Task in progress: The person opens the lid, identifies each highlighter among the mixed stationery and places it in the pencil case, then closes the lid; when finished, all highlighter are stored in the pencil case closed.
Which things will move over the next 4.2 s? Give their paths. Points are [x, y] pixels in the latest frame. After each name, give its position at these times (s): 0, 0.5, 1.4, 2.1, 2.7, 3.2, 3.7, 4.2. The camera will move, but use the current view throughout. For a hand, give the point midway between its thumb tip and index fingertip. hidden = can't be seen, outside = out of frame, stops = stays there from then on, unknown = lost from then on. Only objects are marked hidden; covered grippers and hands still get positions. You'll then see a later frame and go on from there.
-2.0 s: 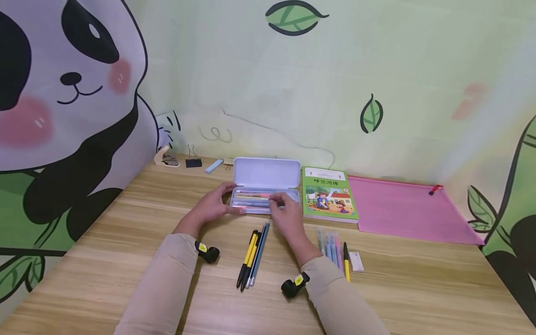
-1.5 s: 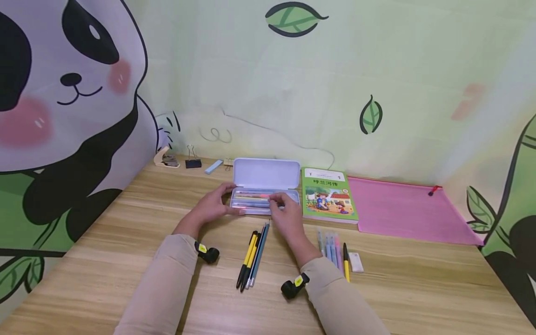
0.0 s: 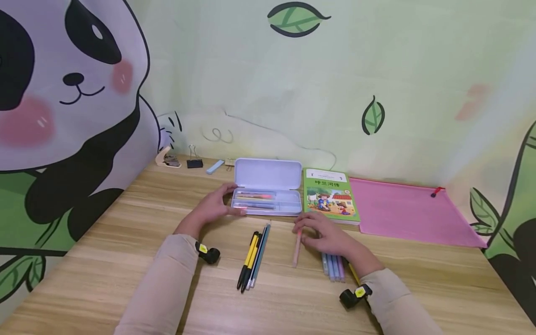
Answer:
orange highlighter: [297, 248] [289, 242] [292, 228] [249, 196] [253, 200] [253, 207] stops
right hand: [293, 231] [295, 234] [295, 220] [259, 190] [262, 197] [265, 201] stops

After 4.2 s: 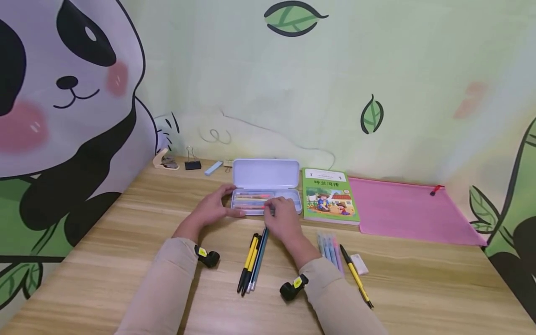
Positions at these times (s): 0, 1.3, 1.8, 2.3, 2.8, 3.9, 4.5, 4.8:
gray-green highlighter: [322, 248] [322, 248] [324, 258] [310, 255] [301, 241] [307, 203] [249, 190] [252, 193]
right hand: [263, 203] [309, 220] [309, 231] [308, 235] [307, 233] [316, 198] [263, 186] [265, 190]

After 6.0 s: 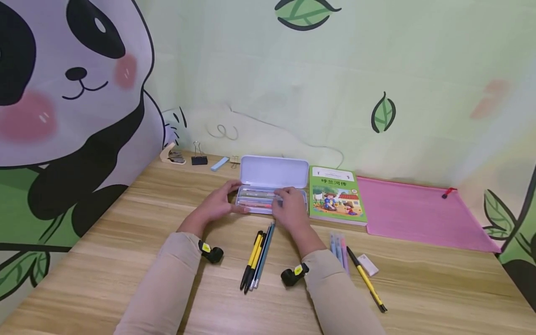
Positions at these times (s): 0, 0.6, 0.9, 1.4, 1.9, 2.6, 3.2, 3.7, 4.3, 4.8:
blue highlighter: [333, 248] [333, 248] [333, 248] [333, 248] [333, 248] [333, 248] [335, 259] [316, 245] [322, 231] [321, 211]
right hand: [271, 193] [273, 194] [273, 193] [273, 196] [268, 214] [329, 227] [322, 234] [321, 237] [328, 222] [328, 206]

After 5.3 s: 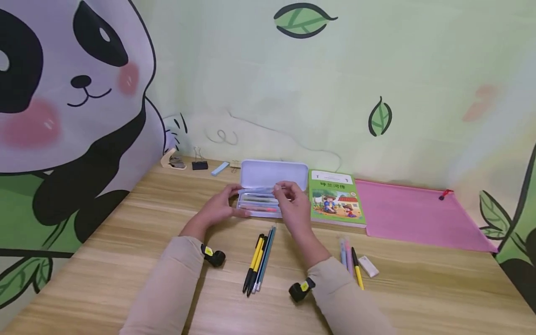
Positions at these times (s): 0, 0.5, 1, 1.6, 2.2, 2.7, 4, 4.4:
periwinkle blue highlighter: [343, 254] [343, 254] [343, 254] [343, 254] [343, 254] [343, 254] [329, 255] [322, 238]
right hand: [274, 185] [274, 189] [277, 192] [276, 193] [277, 196] [280, 217] [328, 240] [328, 234]

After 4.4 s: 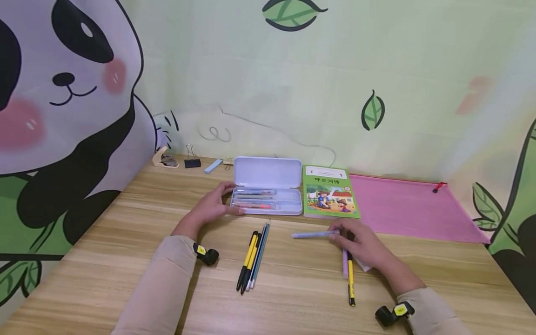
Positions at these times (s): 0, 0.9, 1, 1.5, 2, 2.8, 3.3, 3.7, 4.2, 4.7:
periwinkle blue highlighter: [315, 234] [275, 200] [264, 197] [254, 191] stops
right hand: [322, 229] [286, 198] [276, 192] [269, 185] [264, 191] [270, 191] [270, 190] [270, 194] [276, 217] [327, 231]

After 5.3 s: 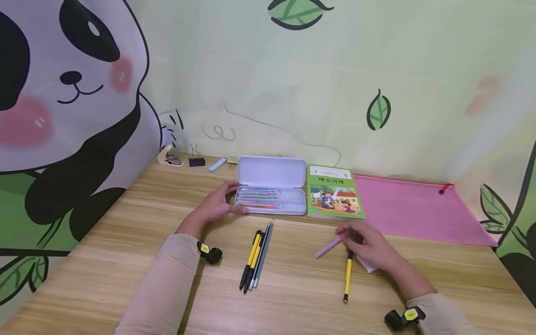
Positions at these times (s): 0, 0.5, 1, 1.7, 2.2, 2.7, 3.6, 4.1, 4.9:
pink-purple highlighter: [332, 244] [328, 236] [328, 226] [305, 203] [264, 198] [264, 200] [258, 200] [258, 200] hidden
yellow and black pen: [348, 274] [348, 274] [347, 272] [349, 260] stops
right hand: [332, 231] [332, 229] [333, 224] [316, 200] [273, 192] [276, 195] [302, 184] [299, 184] [294, 186]

